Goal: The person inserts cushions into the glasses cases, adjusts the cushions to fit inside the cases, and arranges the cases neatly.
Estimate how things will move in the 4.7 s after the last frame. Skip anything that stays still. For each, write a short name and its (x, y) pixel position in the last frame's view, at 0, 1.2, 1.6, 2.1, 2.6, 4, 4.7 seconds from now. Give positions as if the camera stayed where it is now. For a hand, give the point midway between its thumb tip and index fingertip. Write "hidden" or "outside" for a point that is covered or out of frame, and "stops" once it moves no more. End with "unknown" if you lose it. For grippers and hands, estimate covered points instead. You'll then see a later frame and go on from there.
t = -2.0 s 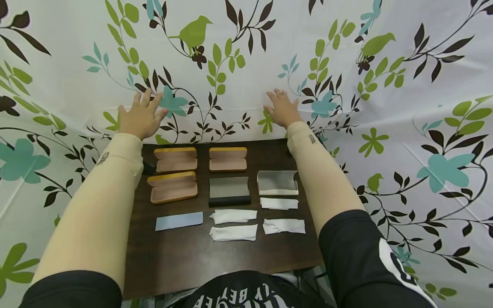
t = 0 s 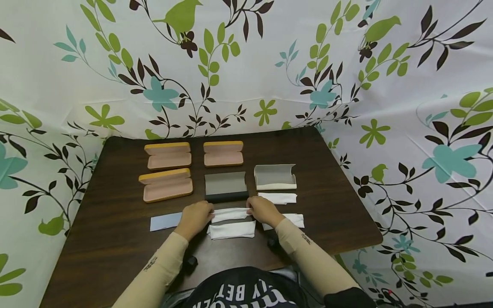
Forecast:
white folded cloth: (230, 214) (226, 194) (225, 190) (225, 189) (227, 189) (227, 190) hidden
left hand: (210, 217) (205, 196) (205, 192) (206, 193) (206, 192) (202, 183) (203, 197)
right hand: (245, 214) (240, 192) (239, 188) (238, 190) (237, 189) (240, 178) (242, 191)

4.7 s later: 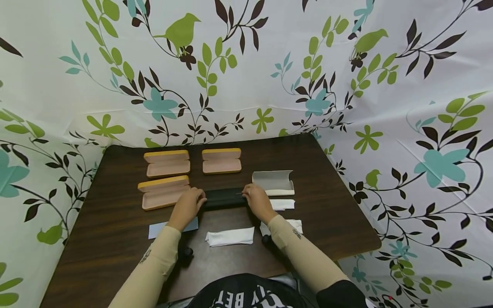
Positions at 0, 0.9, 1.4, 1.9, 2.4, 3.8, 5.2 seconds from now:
white folded cloth: (230, 236) (230, 236) (230, 236) (230, 236) (230, 236) (229, 229) (223, 204)
left hand: (201, 203) (202, 209) (200, 210) (202, 218) (210, 231) (207, 233) (202, 206)
right hand: (240, 196) (240, 203) (240, 202) (241, 205) (245, 225) (243, 228) (236, 203)

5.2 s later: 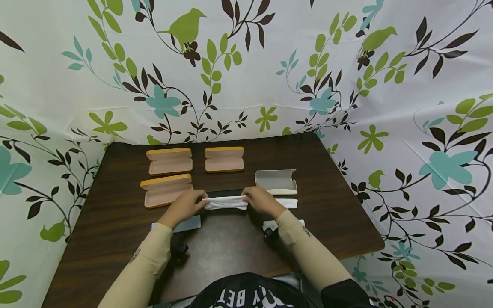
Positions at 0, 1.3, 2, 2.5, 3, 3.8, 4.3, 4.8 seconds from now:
white folded cloth: (226, 203) (225, 184) (223, 173) (223, 167) (224, 163) (223, 163) stops
left hand: (205, 205) (204, 181) (203, 170) (205, 162) (205, 158) (204, 159) (201, 156) (202, 148)
right hand: (239, 202) (239, 181) (236, 169) (236, 162) (236, 159) (237, 159) (239, 158) (240, 148)

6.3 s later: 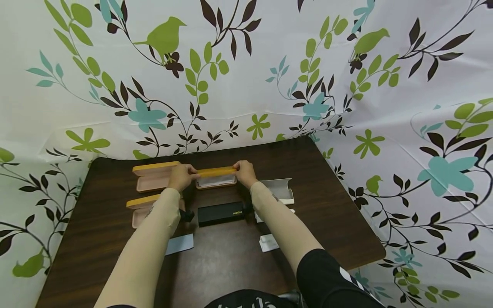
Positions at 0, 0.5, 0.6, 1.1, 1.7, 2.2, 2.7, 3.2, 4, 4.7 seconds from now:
light blue folded cloth: (180, 244) (180, 244) (180, 244) (180, 244) (180, 244) (180, 244) (180, 244) (164, 247) stops
left hand: (194, 175) (194, 181) (194, 181) (194, 177) (185, 170) (161, 190) (139, 236) (141, 249) (140, 257) (135, 255)
right hand: (229, 171) (230, 174) (230, 174) (230, 173) (225, 168) (197, 188) (174, 230) (174, 243) (179, 248) (175, 247)

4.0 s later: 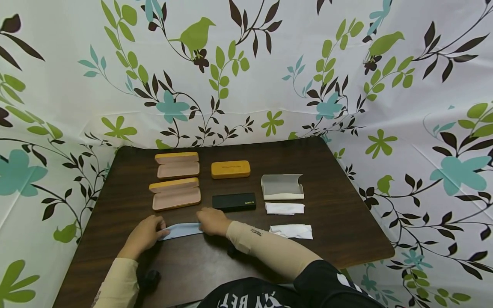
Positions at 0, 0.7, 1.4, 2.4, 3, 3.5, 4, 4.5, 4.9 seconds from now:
light blue folded cloth: (182, 230) (180, 230) (178, 219) (178, 211) (177, 207) (176, 205) (177, 204) stops
left hand: (160, 236) (157, 233) (156, 222) (151, 211) (150, 206) (149, 204) (148, 203) stops
right hand: (195, 231) (192, 230) (191, 214) (193, 205) (194, 201) (192, 199) stops

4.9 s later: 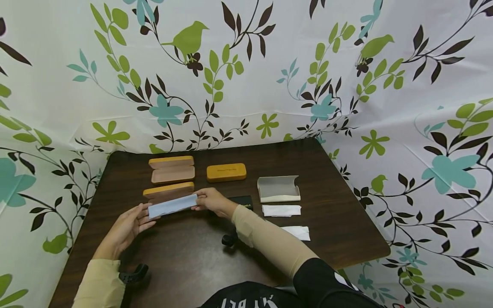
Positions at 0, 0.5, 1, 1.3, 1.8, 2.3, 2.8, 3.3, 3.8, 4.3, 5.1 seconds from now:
left hand: (142, 206) (138, 202) (135, 200) (136, 201) (136, 200) (134, 199) (135, 199) (135, 200) (138, 200) (131, 197) (141, 191)
right hand: (189, 201) (187, 199) (184, 198) (185, 197) (184, 196) (185, 196) (182, 205) (185, 214) (188, 213) (188, 202) (181, 187)

